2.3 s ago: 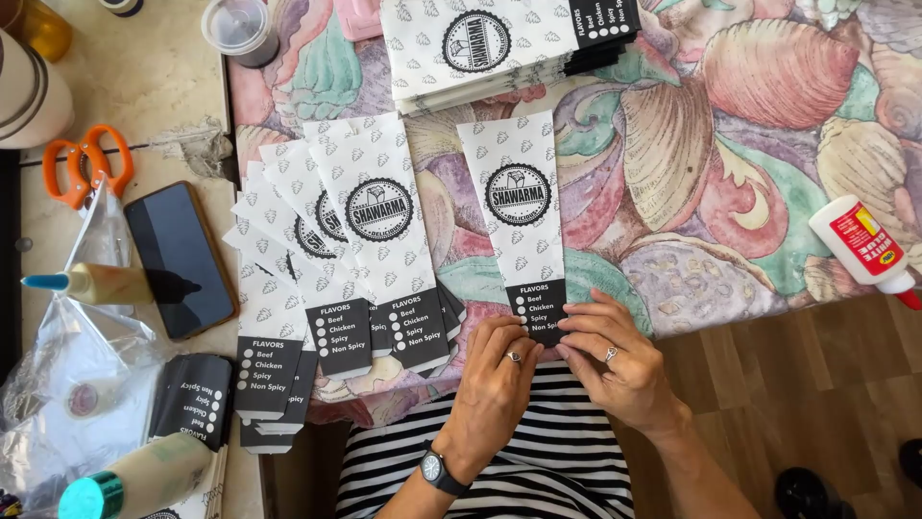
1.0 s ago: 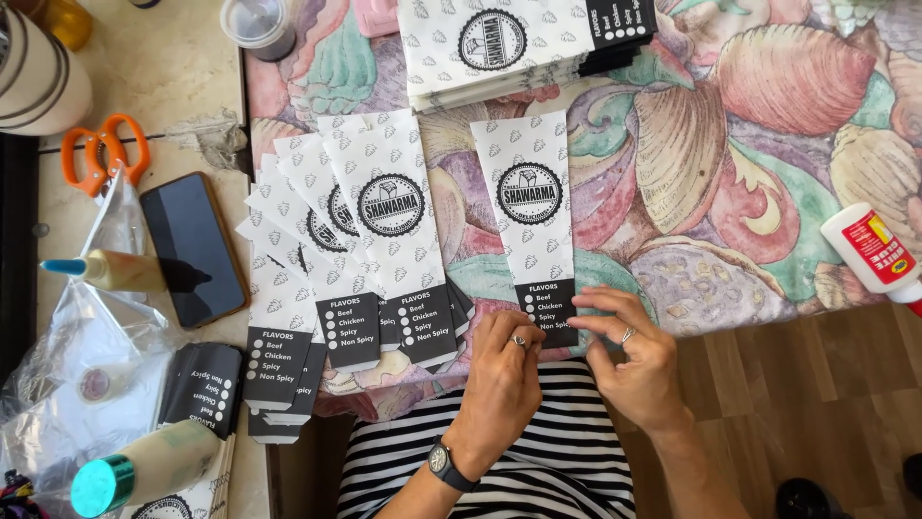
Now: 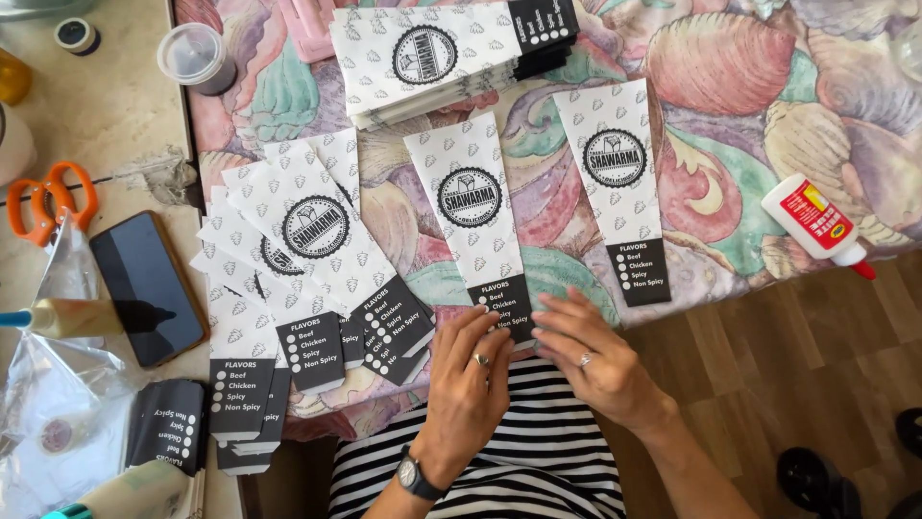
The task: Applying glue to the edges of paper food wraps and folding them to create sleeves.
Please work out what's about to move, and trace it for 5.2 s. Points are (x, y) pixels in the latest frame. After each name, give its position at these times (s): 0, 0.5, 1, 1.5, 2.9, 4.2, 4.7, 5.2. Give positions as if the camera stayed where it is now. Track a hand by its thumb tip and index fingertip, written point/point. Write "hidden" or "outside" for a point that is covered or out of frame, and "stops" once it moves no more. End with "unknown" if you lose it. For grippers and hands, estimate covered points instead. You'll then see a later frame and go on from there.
shawarma paper sleeve: (617, 187) (617, 187) (617, 187) (628, 183) (718, 172) stops
shawarma paper sleeve: (477, 228) (479, 232) (480, 231) (483, 227) (654, 181) stops
shawarma paper sleeve: (331, 251) (331, 251) (331, 251) (331, 251) (331, 251) (507, 223) stops
left hand: (511, 344)/(509, 332) (513, 357)/(511, 348) (511, 343)/(513, 338) (510, 344)/(518, 311) (678, 302)/(686, 268) (430, 339)/(423, 294) (547, 351)/(539, 331) (541, 338)/(538, 327)
right hand: (535, 353)/(530, 331) (531, 354)/(530, 342) (519, 346)/(531, 333) (632, 296)/(632, 277) (737, 277)/(734, 255) (534, 359)/(530, 320) (562, 349)/(556, 333) (558, 336)/(560, 328)

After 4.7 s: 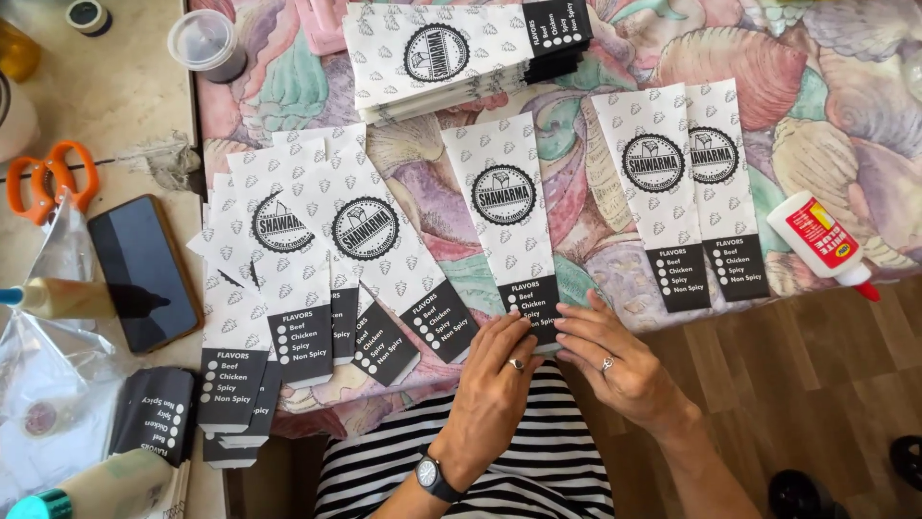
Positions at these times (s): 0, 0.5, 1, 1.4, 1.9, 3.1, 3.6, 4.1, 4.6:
shawarma paper sleeve: (509, 228) (514, 228) (516, 227) (547, 219) (612, 205) stops
shawarma paper sleeve: (382, 251) (382, 251) (382, 251) (382, 251) (382, 251) (468, 243) (469, 242) (468, 240) (502, 228)
left hand: (543, 357)/(536, 336) (538, 343)/(535, 332) (527, 341)/(536, 323) (561, 336)/(574, 305) (621, 324)/(629, 291) (502, 339)/(507, 305) (503, 368)/(503, 354) (490, 352)/(500, 339) (526, 350)/(529, 321)
right hand: (558, 355)/(554, 339) (555, 342)/(558, 334) (561, 333)/(561, 330) (687, 307)/(688, 288) (691, 302)/(689, 285) (530, 368)/(531, 343) (519, 365)/(513, 349) (522, 350)/(520, 347) (637, 318)/(635, 298)

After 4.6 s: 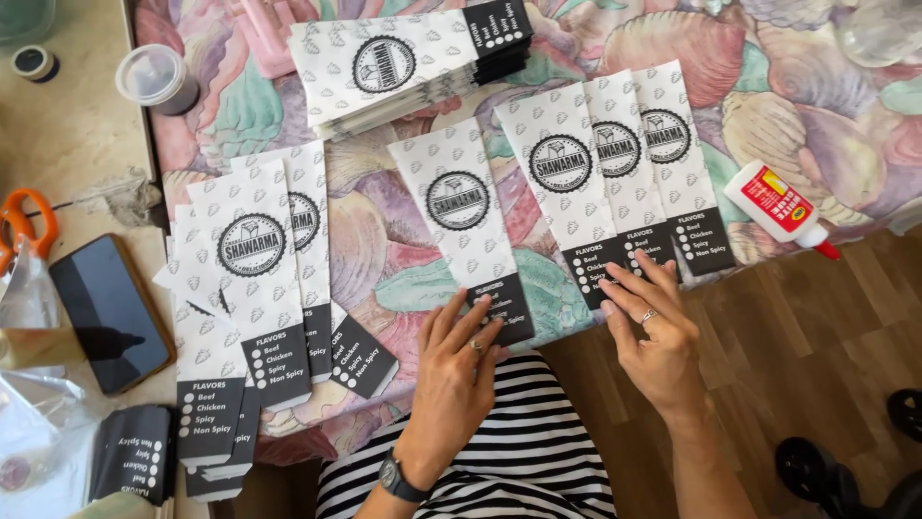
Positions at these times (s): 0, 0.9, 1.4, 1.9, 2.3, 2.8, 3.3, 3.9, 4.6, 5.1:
shawarma paper sleeve: (465, 229) (519, 208) stops
shawarma paper sleeve: (353, 346) (353, 346) (353, 346) (357, 319) (375, 306) (389, 258) (388, 255) (388, 254) (457, 229) (460, 231)
shawarma paper sleeve: (259, 278) (259, 278) (259, 278) (259, 278) (269, 287) (172, 342) (150, 340) stops
left hand: (501, 346)/(501, 318) (540, 328)/(537, 306) (406, 341)/(412, 305) (383, 378)/(394, 318) (381, 339)/(362, 302) (341, 362)/(333, 338) (435, 379)/(426, 366) (415, 362)/(421, 355) (487, 343)/(491, 310) (440, 343)/(450, 316)
right hand: (606, 303)/(601, 283) (618, 299)/(614, 280) (657, 290)/(656, 274) (630, 290)/(625, 281) (441, 362)/(418, 343) (435, 380)/(422, 340) (445, 376)/(438, 358) (449, 356)/(444, 356) (552, 317)/(549, 295) (555, 319)/(549, 296)

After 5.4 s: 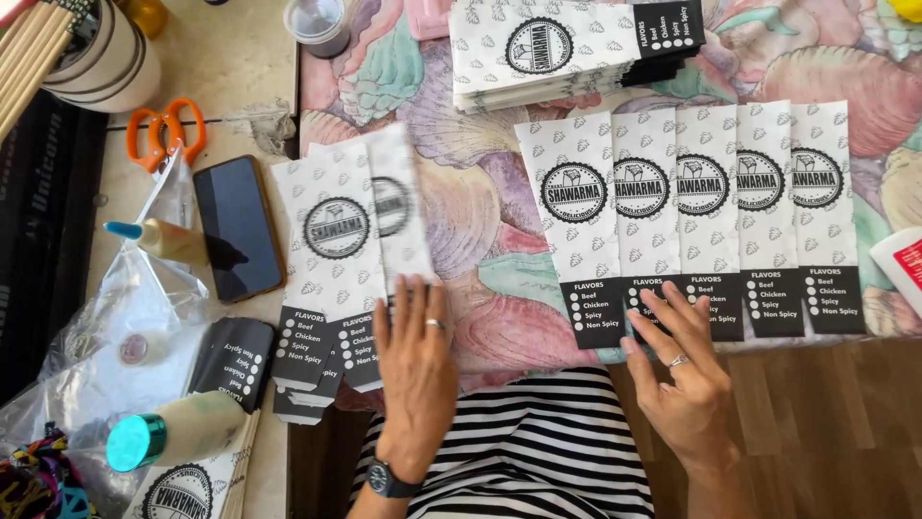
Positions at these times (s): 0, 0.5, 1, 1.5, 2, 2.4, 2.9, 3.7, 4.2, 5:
shawarma paper sleeve: (401, 238) (529, 232) (531, 233) (529, 230) (532, 231) (532, 230) (528, 232) (539, 236) stops
shawarma paper sleeve: (343, 259) (343, 259) (343, 259) (343, 259) (343, 259) (343, 259) (343, 259) (456, 243) (460, 237) (475, 233)
left hand: (422, 338)/(437, 281) (551, 329)/(563, 289) (539, 365)/(536, 350) (531, 343)/(537, 337) (533, 346)/(545, 324) (535, 342)/(548, 319) (538, 340)/(545, 316) (436, 334)/(475, 278) (404, 332)/(456, 278) (512, 315)/(488, 275)
right hand: (626, 340)/(631, 315) (594, 346)/(596, 318) (553, 367)/(556, 351) (560, 346)/(562, 346) (609, 341)/(608, 319) (605, 347)/(605, 325) (604, 347)/(605, 325) (544, 351)/(545, 322) stops

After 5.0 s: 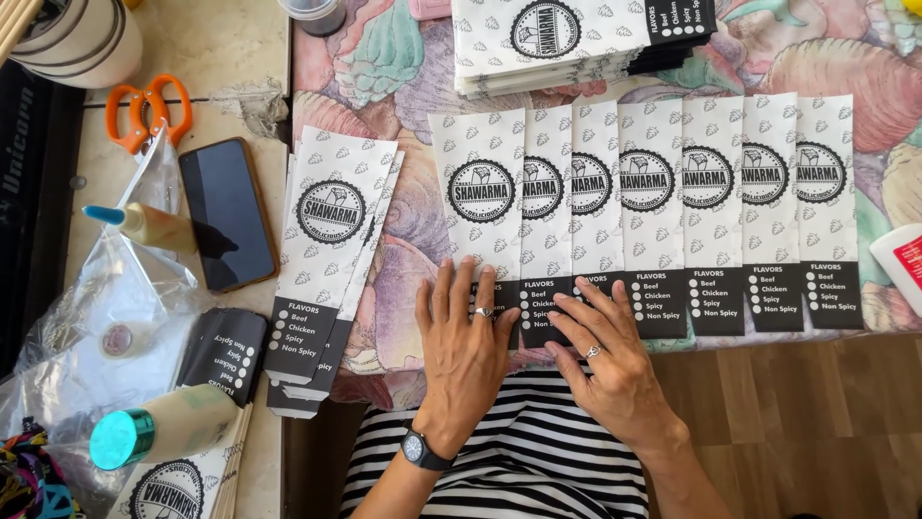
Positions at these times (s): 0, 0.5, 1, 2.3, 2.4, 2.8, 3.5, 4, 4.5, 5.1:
shawarma paper sleeve: (323, 247) (323, 247) (323, 247) (409, 231) (409, 232) (410, 231) (411, 230) (414, 234) (417, 233) (421, 231)
left hand: (514, 309)/(490, 267) (489, 362)/(490, 344) (487, 341)/(487, 337) (391, 313)/(405, 262) (408, 310)/(402, 266) (457, 313)/(422, 274) (425, 366)/(423, 338) (427, 361)/(428, 349) (399, 351)/(422, 333) (389, 325)/(377, 284)
right hand: (547, 345)/(549, 311) (501, 362)/(505, 344) (507, 343)/(510, 344) (505, 350)/(501, 339) (506, 349)/(496, 332) (507, 350)/(490, 333) (451, 364)/(446, 341) (443, 359)/(440, 349) (450, 346)/(446, 347) (455, 346)/(432, 338)

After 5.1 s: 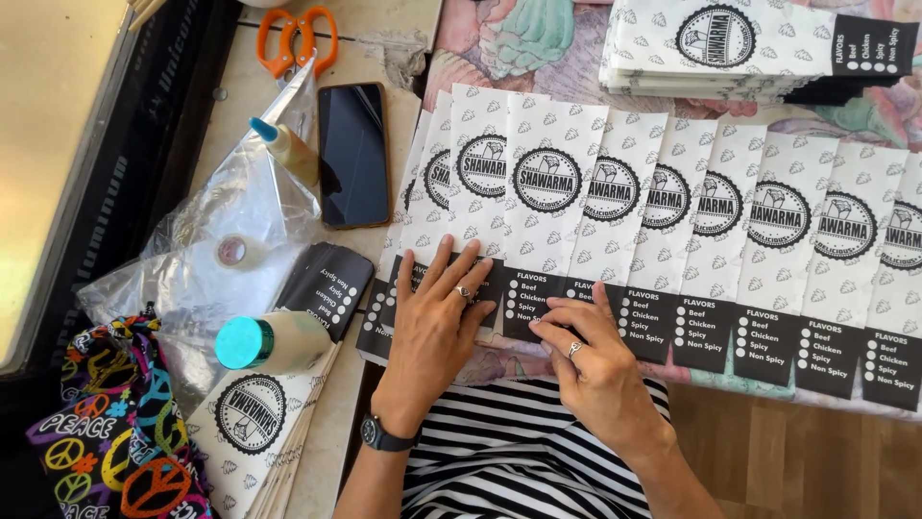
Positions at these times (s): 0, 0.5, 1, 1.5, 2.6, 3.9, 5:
shawarma paper sleeve: (478, 206) (479, 208) (477, 212) (478, 212) (511, 195) stops
left hand: (489, 301)/(492, 259) (467, 338)/(469, 309) (461, 337)/(464, 315) (451, 318)/(461, 313) (496, 325)/(496, 298) (899, 412)/(907, 385) (910, 403)/(906, 385)
right hand: (551, 338)/(533, 325) (545, 338)/(522, 322) (474, 339)/(477, 323) (480, 328)/(483, 327) (701, 327)/(714, 321) outside outside

